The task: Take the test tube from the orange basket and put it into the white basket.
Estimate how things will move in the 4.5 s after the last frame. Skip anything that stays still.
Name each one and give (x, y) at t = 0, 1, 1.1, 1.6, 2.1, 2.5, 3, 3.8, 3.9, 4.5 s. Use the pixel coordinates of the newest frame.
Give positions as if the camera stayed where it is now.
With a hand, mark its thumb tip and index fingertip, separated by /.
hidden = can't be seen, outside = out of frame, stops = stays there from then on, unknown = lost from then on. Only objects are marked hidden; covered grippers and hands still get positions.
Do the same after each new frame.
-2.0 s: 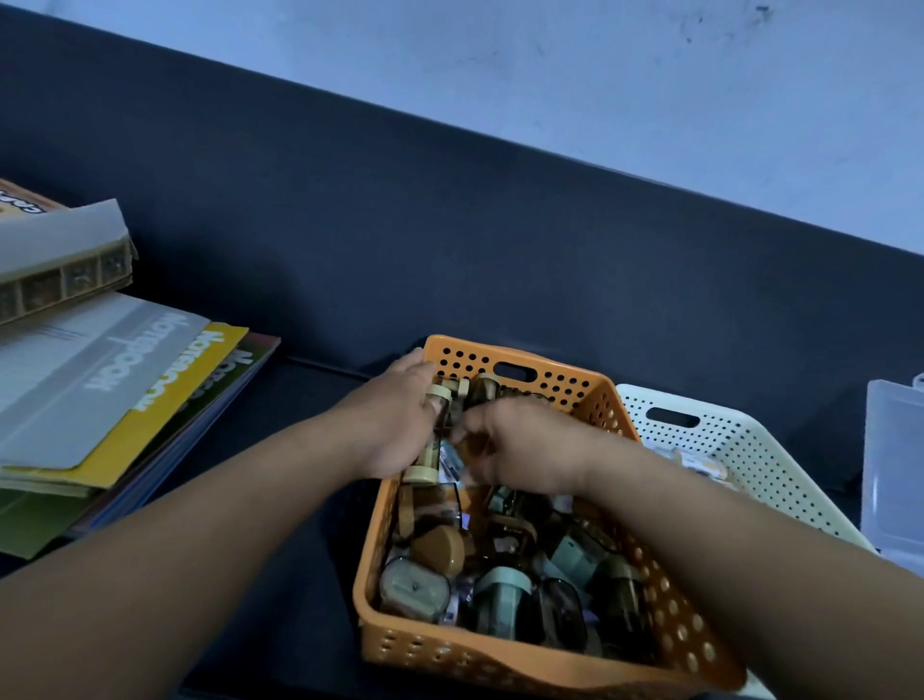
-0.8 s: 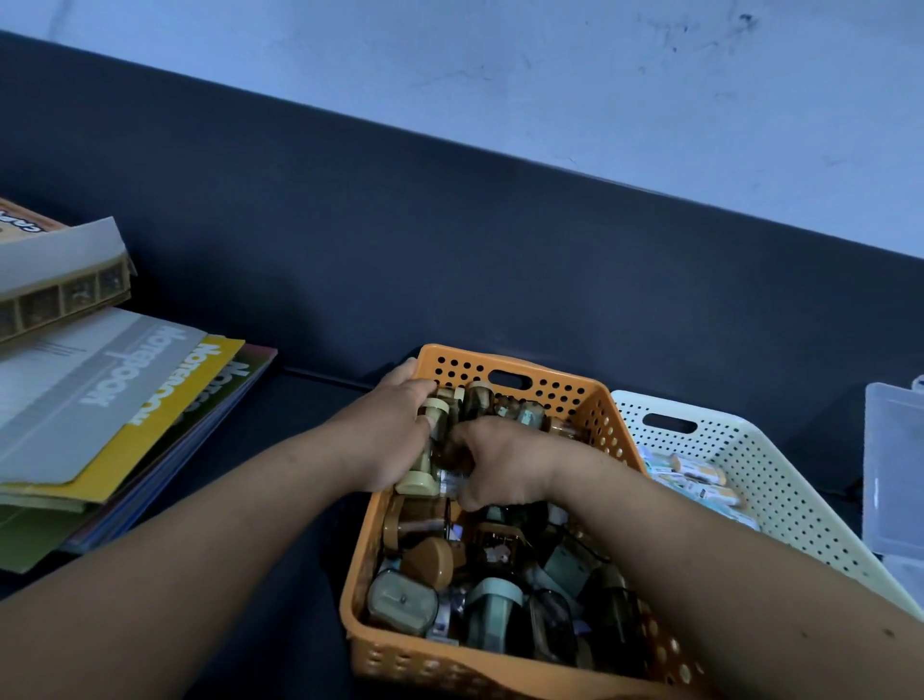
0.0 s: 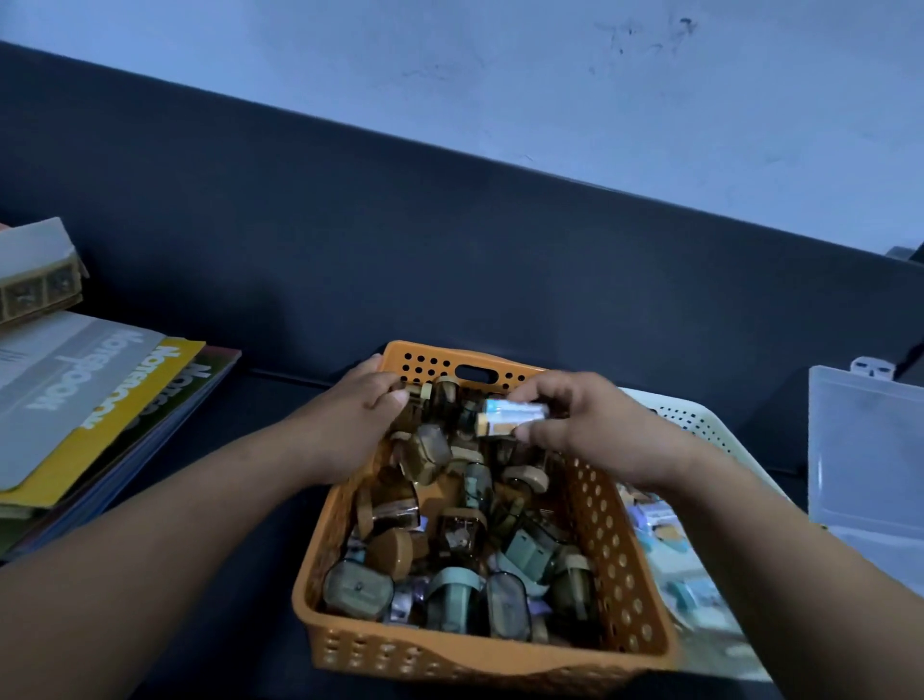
small purple sleeved eraser: hidden hidden hidden hidden hidden (457, 397) (618, 428) hidden hidden hidden
brown-capped sharpener: (393, 553) (393, 553) (393, 553) (393, 553) (393, 553) (393, 553) (393, 553) (393, 553) (393, 553) (467, 395)
left hand: (411, 384)/(416, 366) (407, 392)/(405, 360) (406, 394)/(403, 359) (404, 395)/(398, 359) (404, 395)/(398, 357) (405, 397)/(400, 357) (413, 401)/(413, 378) (405, 400)/(405, 364) stops
right hand: (517, 435)/(509, 418) (437, 391)/(426, 364) (432, 404)/(430, 371) (440, 376)/(444, 409) (452, 425)/(427, 416) (461, 410)/(472, 398) (627, 429)/(645, 428) (455, 463)/(420, 433) (422, 524)/(386, 486) (463, 424)/(467, 383)

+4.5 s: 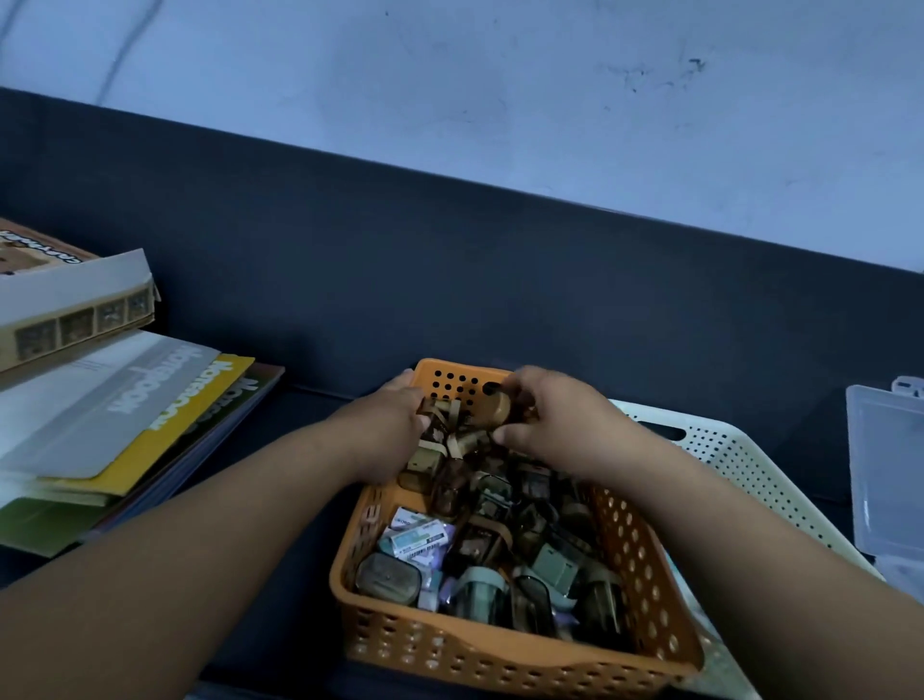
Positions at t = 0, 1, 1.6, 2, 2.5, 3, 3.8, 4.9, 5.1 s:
brown-capped sharpener: (492, 408) (520, 411) stops
bunch of pastel sleeved erasers: (414, 537) (400, 530) (406, 527) (561, 434) hidden hidden hidden hidden hidden
grey translucent sharpener: (388, 579) (388, 579) (388, 579) (388, 579) (388, 579) (387, 575) (468, 505) hidden hidden
bunch of pastel sleeved erasers: hidden hidden hidden hidden hidden hidden (414, 561) (415, 538) (512, 437)
left hand: (432, 412)/(430, 377) (418, 432)/(414, 384) (413, 434)/(416, 384) (416, 429)/(422, 409) (411, 431)/(413, 415) (401, 424)/(415, 421) (399, 431)/(409, 398) (398, 428)/(409, 392) (399, 430)/(417, 414)
right hand: (488, 434)/(492, 395) (410, 561)/(426, 526) (415, 551)/(411, 540) (534, 449)/(549, 446) (666, 493)/(651, 431) (391, 582)/(378, 549) (485, 523)/(452, 493) (420, 562)/(409, 548) (501, 473)/(514, 467)

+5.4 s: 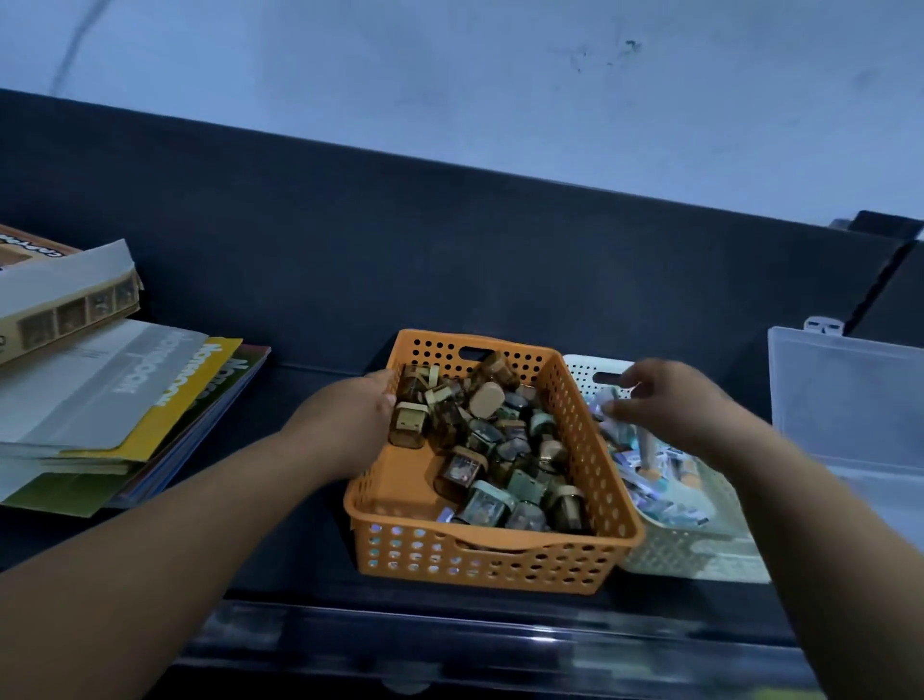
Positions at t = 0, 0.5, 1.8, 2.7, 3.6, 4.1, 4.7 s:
small purple sleeved eraser: hidden hidden hidden (461, 521) (461, 521) (447, 516) (438, 513)
right hand: (598, 409)/(616, 398) (477, 522)/(439, 508) (416, 527)/(390, 518) (496, 432)/(503, 420) (474, 515)/(439, 485) (456, 509)/(423, 514) (445, 499)/(422, 497)

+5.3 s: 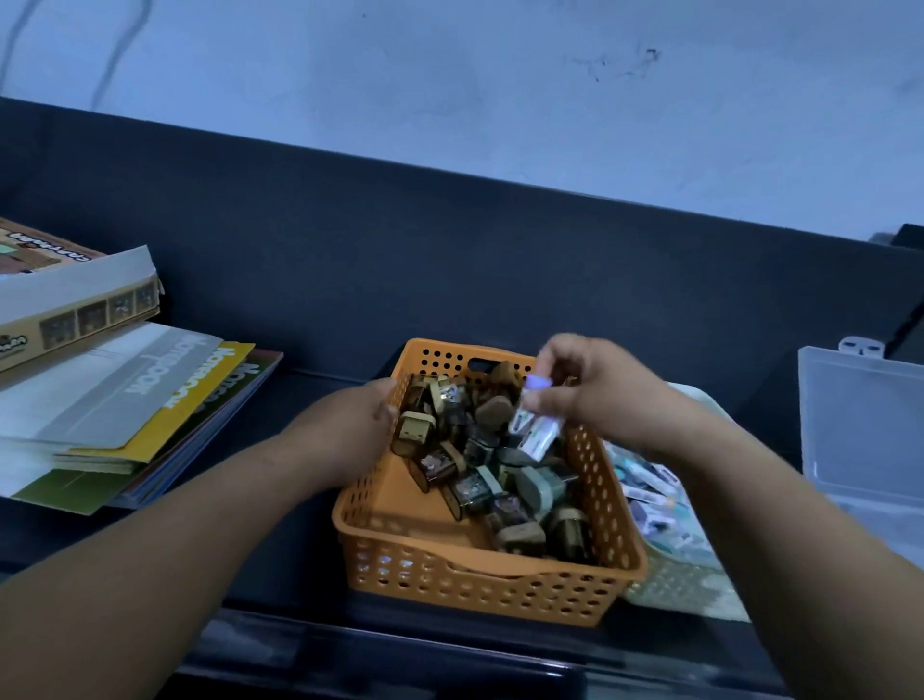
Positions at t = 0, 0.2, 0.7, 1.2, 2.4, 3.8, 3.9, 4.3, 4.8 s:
orange perforated basket: (487, 479) (484, 477) (487, 481) (471, 473) stops
small purple sleeved eraser: (534, 419) (641, 412) hidden hidden hidden hidden hidden hidden hidden
small purple sleeved eraser: hidden hidden hidden (433, 514) (433, 514) (433, 514) (433, 514) (433, 514) (398, 495)
left hand: (400, 399)/(413, 386) (400, 398)/(404, 375) (405, 397)/(404, 372) (395, 394)/(405, 377) (417, 404)/(400, 375) (407, 408)/(404, 370) (403, 407)/(401, 366) stops
right hand: (519, 404)/(541, 393) (633, 394)/(653, 393) (543, 544)/(501, 481) (411, 442)/(439, 435) (618, 426)/(629, 412) (445, 544)/(440, 528) (432, 551)/(432, 531) (502, 543)/(461, 519) (468, 549)/(404, 516)

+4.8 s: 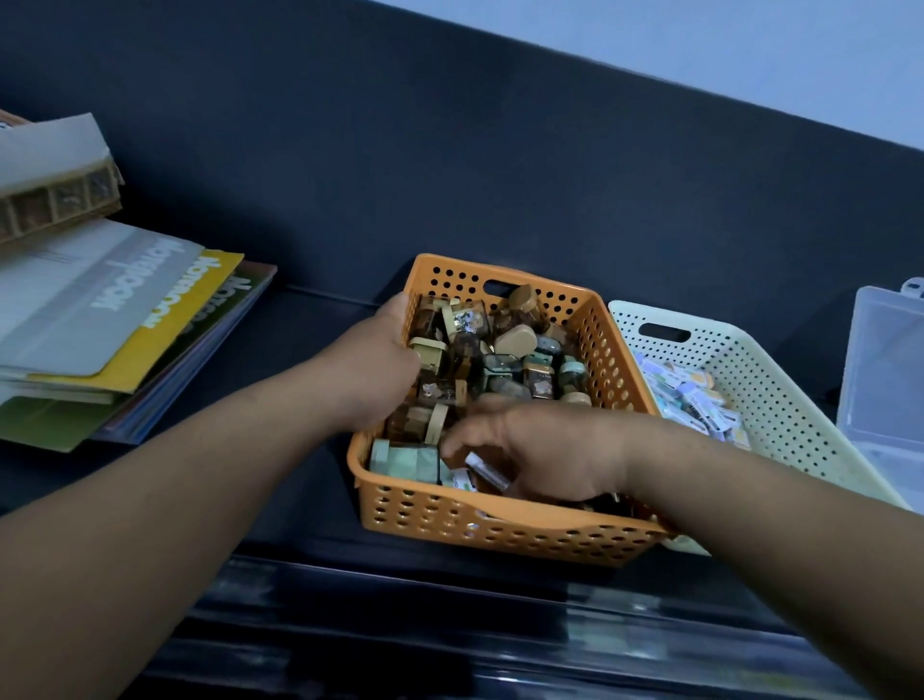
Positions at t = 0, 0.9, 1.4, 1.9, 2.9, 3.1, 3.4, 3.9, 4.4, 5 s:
small purple sleeved eraser: (485, 471) (586, 376) hidden hidden hidden hidden hidden hidden hidden hidden
left hand: (418, 347)/(424, 283) (423, 348)/(442, 289) (424, 350)/(443, 289) (415, 352)/(430, 282) (429, 323)/(427, 276) (424, 326)/(414, 269) (419, 323)/(410, 268) (471, 332)/(444, 257) (481, 336)/(473, 283) (479, 341)/(471, 287)
right hand: (501, 494)/(430, 457) (545, 382)/(560, 363) (583, 369)/(570, 335) (536, 330)/(508, 312) (502, 424)/(468, 367) (524, 371)/(491, 361) (520, 281)/(526, 285) (550, 395)/(528, 344) (552, 327)/(542, 335) (542, 338)/(533, 341)

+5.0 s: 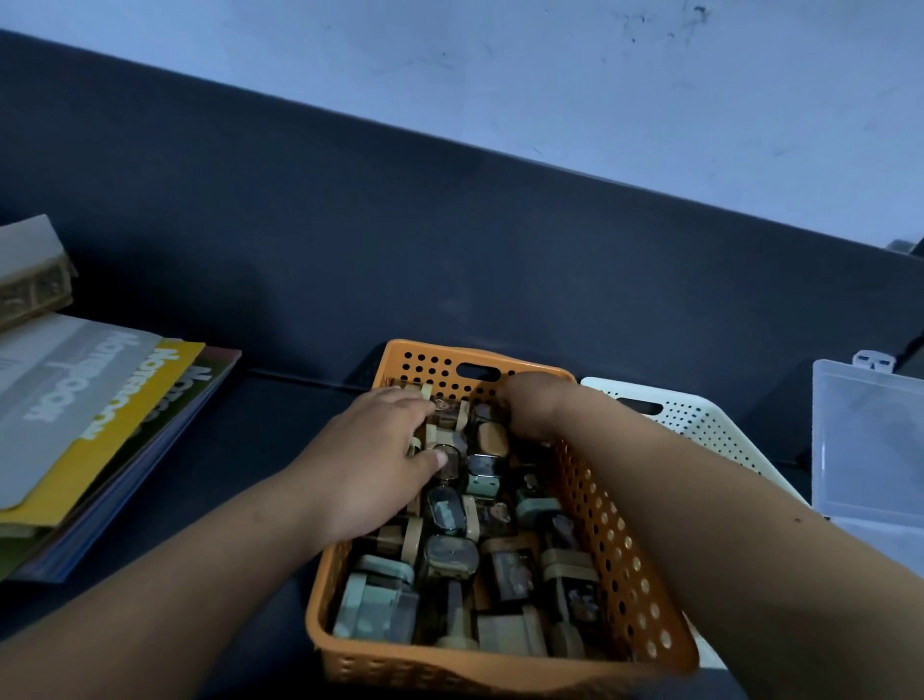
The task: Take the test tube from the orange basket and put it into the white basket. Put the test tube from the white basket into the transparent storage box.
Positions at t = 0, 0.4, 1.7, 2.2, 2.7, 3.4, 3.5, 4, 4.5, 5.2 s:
orange perforated basket: (491, 517) (491, 517) (478, 510) (489, 505) (460, 473) stops
small purple sleeved eraser: hidden hidden hidden hidden hidden hidden hidden (863, 468) outside (863, 541)
small purple sleeved eraser: hidden hidden hidden hidden hidden hidden hidden (923, 514) outside (902, 545)
left hand: (450, 439)/(442, 378) (444, 443)/(423, 372) (391, 438)/(405, 392) (402, 444)/(387, 382) (592, 489)/(564, 408) (708, 538)/(686, 507) (714, 535)/(692, 504) (869, 471)/(859, 457) outside (858, 520)/(870, 520)
right hand: (517, 418)/(508, 420) (615, 387)/(611, 385) (386, 617)/(365, 475) (497, 524)/(478, 433) (704, 488)/(688, 441) (711, 569)/(725, 559) (713, 552)/(726, 554) (922, 515)/(903, 496) outside (886, 525)/(907, 538)

